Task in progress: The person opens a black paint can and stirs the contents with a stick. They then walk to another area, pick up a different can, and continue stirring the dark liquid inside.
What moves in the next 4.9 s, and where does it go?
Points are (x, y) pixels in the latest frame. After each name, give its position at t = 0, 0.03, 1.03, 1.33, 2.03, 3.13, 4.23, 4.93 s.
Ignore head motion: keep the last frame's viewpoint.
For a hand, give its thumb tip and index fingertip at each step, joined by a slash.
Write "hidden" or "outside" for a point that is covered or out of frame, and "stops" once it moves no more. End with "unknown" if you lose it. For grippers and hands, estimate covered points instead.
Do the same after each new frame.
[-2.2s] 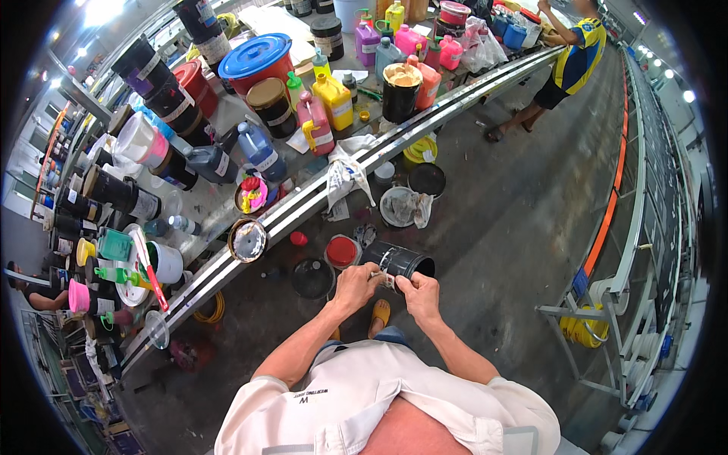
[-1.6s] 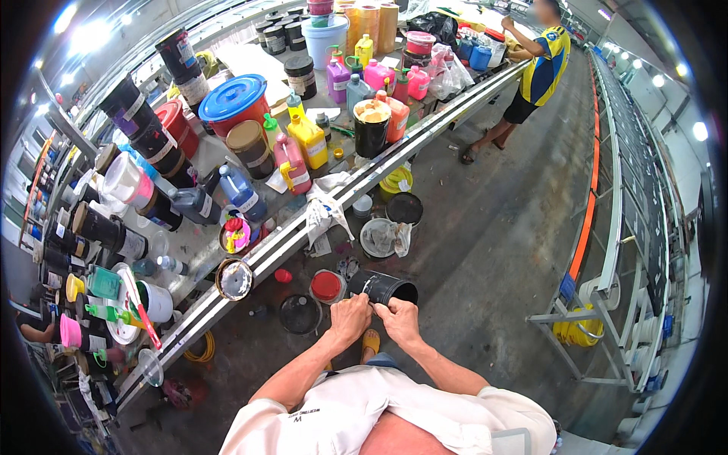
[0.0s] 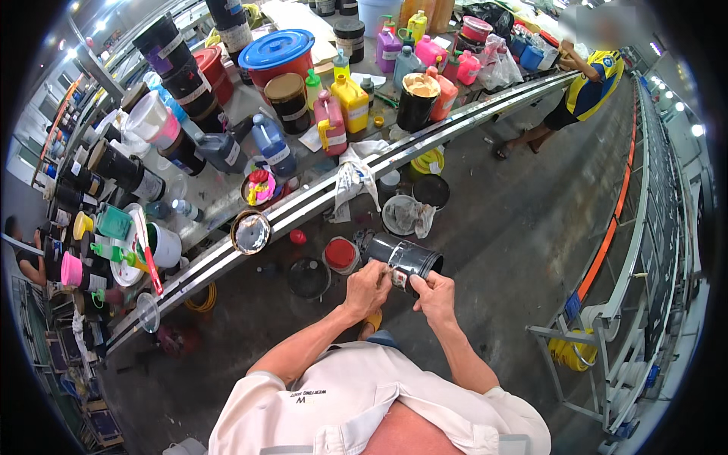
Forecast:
black paint can with label remnants: (405, 258) (405, 258) (381, 92) (206, 166) (208, 191) (208, 191) hidden hidden
small white label scrap: (398, 278) (398, 279) (297, 338) (278, 349) (214, 358) hidden (136, 425) (100, 399)
left hand: (388, 276)/(386, 271) (385, 273)/(382, 269) (281, 336)/(279, 328) (264, 353)/(263, 348) (215, 360)/(212, 355) (193, 434)/(190, 425) (136, 424)/(137, 422) (99, 401)/(100, 400)
right hand: (413, 275)/(410, 284) (414, 277)/(414, 287) (418, 115)/(419, 100) (236, 168)/(229, 158) (218, 371)/(201, 359) (188, 438)/(184, 439) (131, 424)/(130, 421) (87, 389)/(85, 384)

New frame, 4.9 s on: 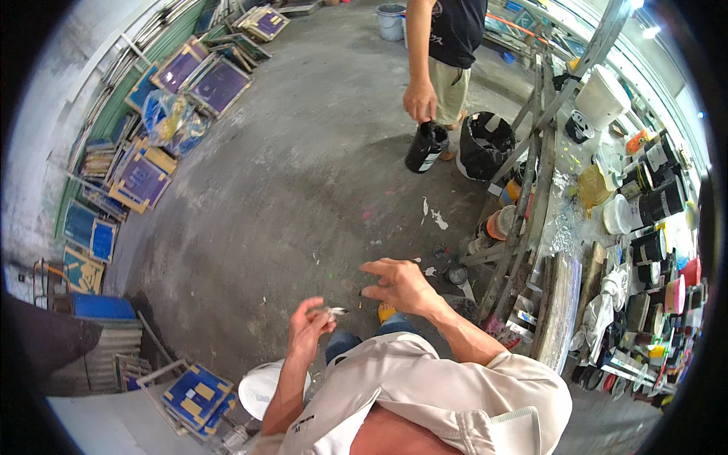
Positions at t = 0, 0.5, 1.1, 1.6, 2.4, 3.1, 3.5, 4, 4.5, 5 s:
black paint can with dark residue: (427, 148) (427, 148) (442, 156) (454, 162) (436, 144) (411, 111) (404, 102) (402, 93) (392, 94) (389, 95)
long black dried paint skin: hidden hidden hidden hidden (435, 155) (426, 103) (422, 94) (421, 111) (411, 108) (405, 102)
left hand: (327, 311)/(327, 307) (367, 211)/(371, 203) (428, 182)/(411, 145) (445, 185)/(442, 158) (425, 169)/(423, 136) (405, 138)/(400, 101) (403, 129)/(393, 94) (404, 120)/(400, 89) (393, 121)/(391, 86) (391, 124)/(387, 86)
right hand: (366, 295)/(362, 272) (402, 217)/(400, 221) (495, 145)/(495, 146) (504, 126)/(504, 132) (473, 121)/(473, 118) (446, 108)/(446, 109) (445, 103)/(445, 104) (436, 101)/(440, 95) (416, 103)/(421, 95) (408, 106)/(411, 100)

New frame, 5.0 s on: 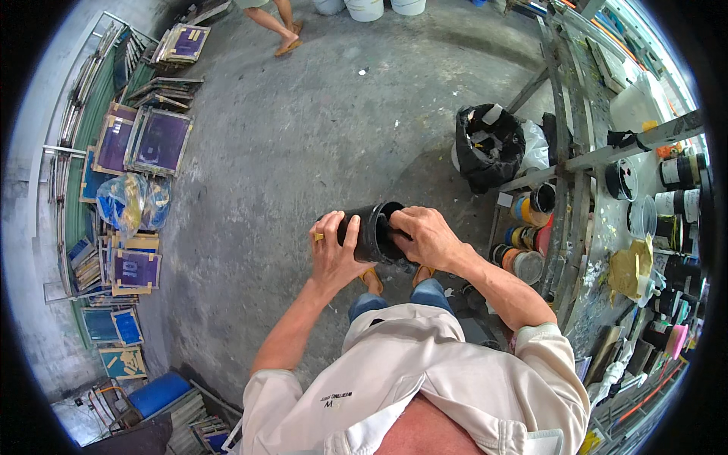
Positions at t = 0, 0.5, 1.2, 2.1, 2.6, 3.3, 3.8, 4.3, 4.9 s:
black paint can with dark residue: (366, 232) (372, 233) (383, 235) (378, 252) (378, 257) (393, 233) (362, 226) (361, 242) (359, 243)
long black dried paint skin: (392, 235) (391, 233) (379, 238) (376, 264) (378, 268) (389, 234) (360, 234) (370, 249) (378, 253)
left hand: (379, 252)/(359, 219) (384, 256)/(359, 221) (390, 260)/(354, 222) (381, 264)/(352, 235) (388, 273)/(357, 239) (400, 264)/(372, 203) (373, 249)/(326, 208) (380, 263)/(324, 221) (379, 274)/(321, 224)
right hand: (398, 241)/(402, 230) (402, 237)/(401, 228) (400, 250)/(402, 246) (409, 290)/(409, 288) (406, 281)/(412, 279) (395, 224)/(394, 210) (389, 245)/(380, 242) (411, 263)/(401, 259) (434, 264)/(426, 261)

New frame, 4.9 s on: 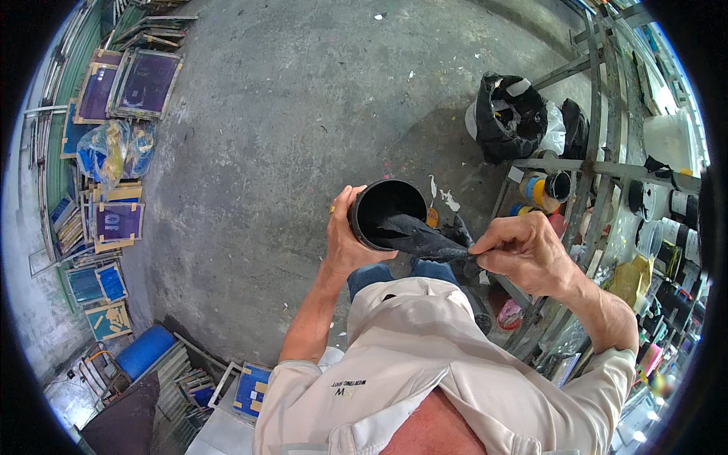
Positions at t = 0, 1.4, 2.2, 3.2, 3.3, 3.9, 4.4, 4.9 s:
black paint can with dark residue: (387, 215) (385, 234) (397, 289) (334, 236) (340, 236) (375, 225) (372, 224) (375, 210)
long black dried paint skin: (423, 239) (413, 239) (439, 256) (544, 153) (543, 120) hidden hidden hidden
left hand: (403, 250)/(346, 190) (398, 263)/(391, 206) (390, 331)/(386, 248) (343, 254)/(292, 217) (351, 251)/(298, 215) (389, 248)/(354, 195) (399, 247)/(364, 197) (399, 234)/(365, 183)
right hand: (488, 263)/(478, 256) (411, 264)/(423, 241) (446, 271)/(441, 256) (541, 167)/(544, 137) (542, 135)/(549, 104) (395, 239)/(375, 220) (394, 227)/(393, 223) (396, 215)/(395, 211)

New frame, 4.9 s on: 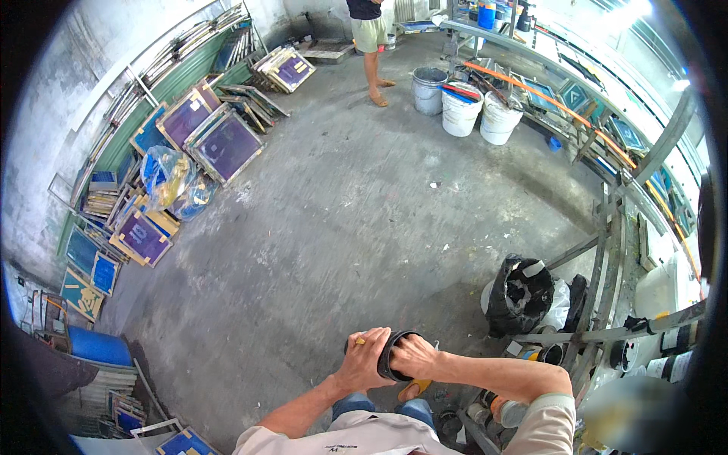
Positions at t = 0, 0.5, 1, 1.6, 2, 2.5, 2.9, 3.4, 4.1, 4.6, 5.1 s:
black paint can with dark residue: (387, 355) (387, 353) (396, 355) (398, 347) (400, 345) (397, 344) (395, 341) (389, 350) (389, 366) (398, 369) (387, 370)
flat black dried paint skin: hidden hidden hidden hidden hidden hidden (396, 355) (398, 366) (412, 370) (396, 386) hidden
left hand: (398, 378)/(387, 333) (396, 377)/(389, 333) (402, 378)/(399, 334) (406, 371)/(409, 329) (405, 369)/(405, 325) (402, 366)/(401, 330) (403, 356)/(388, 324) (391, 367)/(380, 333) (395, 390)/(387, 348) (384, 414)/(397, 342) (391, 393)/(393, 351)
right hand: (401, 363)/(401, 360) (397, 362)/(397, 357) (399, 365)/(398, 360) (402, 352)/(398, 347) (406, 356)/(402, 344) (401, 359)/(401, 359) (404, 364)/(406, 363) (414, 377)/(408, 371) (426, 375)/(420, 380) (409, 387)/(406, 382) (404, 389)/(403, 378)

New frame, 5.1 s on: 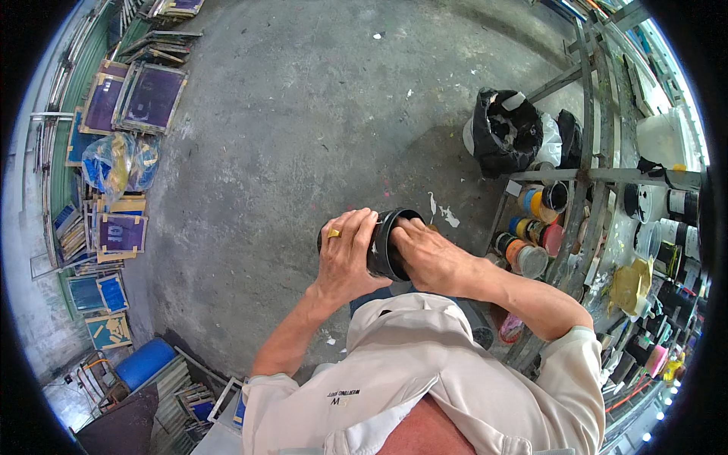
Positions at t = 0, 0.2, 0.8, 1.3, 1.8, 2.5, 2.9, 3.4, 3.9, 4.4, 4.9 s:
black paint can with dark residue: (378, 243) (374, 238) (366, 224) (374, 221) (385, 229) (393, 228) (396, 219) (337, 208) (350, 249) (370, 248) (372, 271)
left hand: (393, 270)/(375, 218) (393, 262)/(372, 212) (386, 249)/(368, 205) (388, 247)/(377, 204) (395, 258)/(392, 213) (399, 254)/(394, 210) (405, 242)/(388, 203) (356, 227)/(303, 193) (364, 265)/(316, 225) (377, 262)/(366, 232) (379, 289)/(377, 244)
right hand: (406, 262)/(400, 248) (393, 257)/(391, 242) (381, 240)/(380, 235) (385, 240)/(386, 234) (377, 244)/(363, 230) (402, 239)/(400, 236) (413, 240)/(406, 242) (497, 157)/(494, 156) (546, 129)/(546, 132) (395, 275)/(382, 271) (385, 292)/(378, 290)

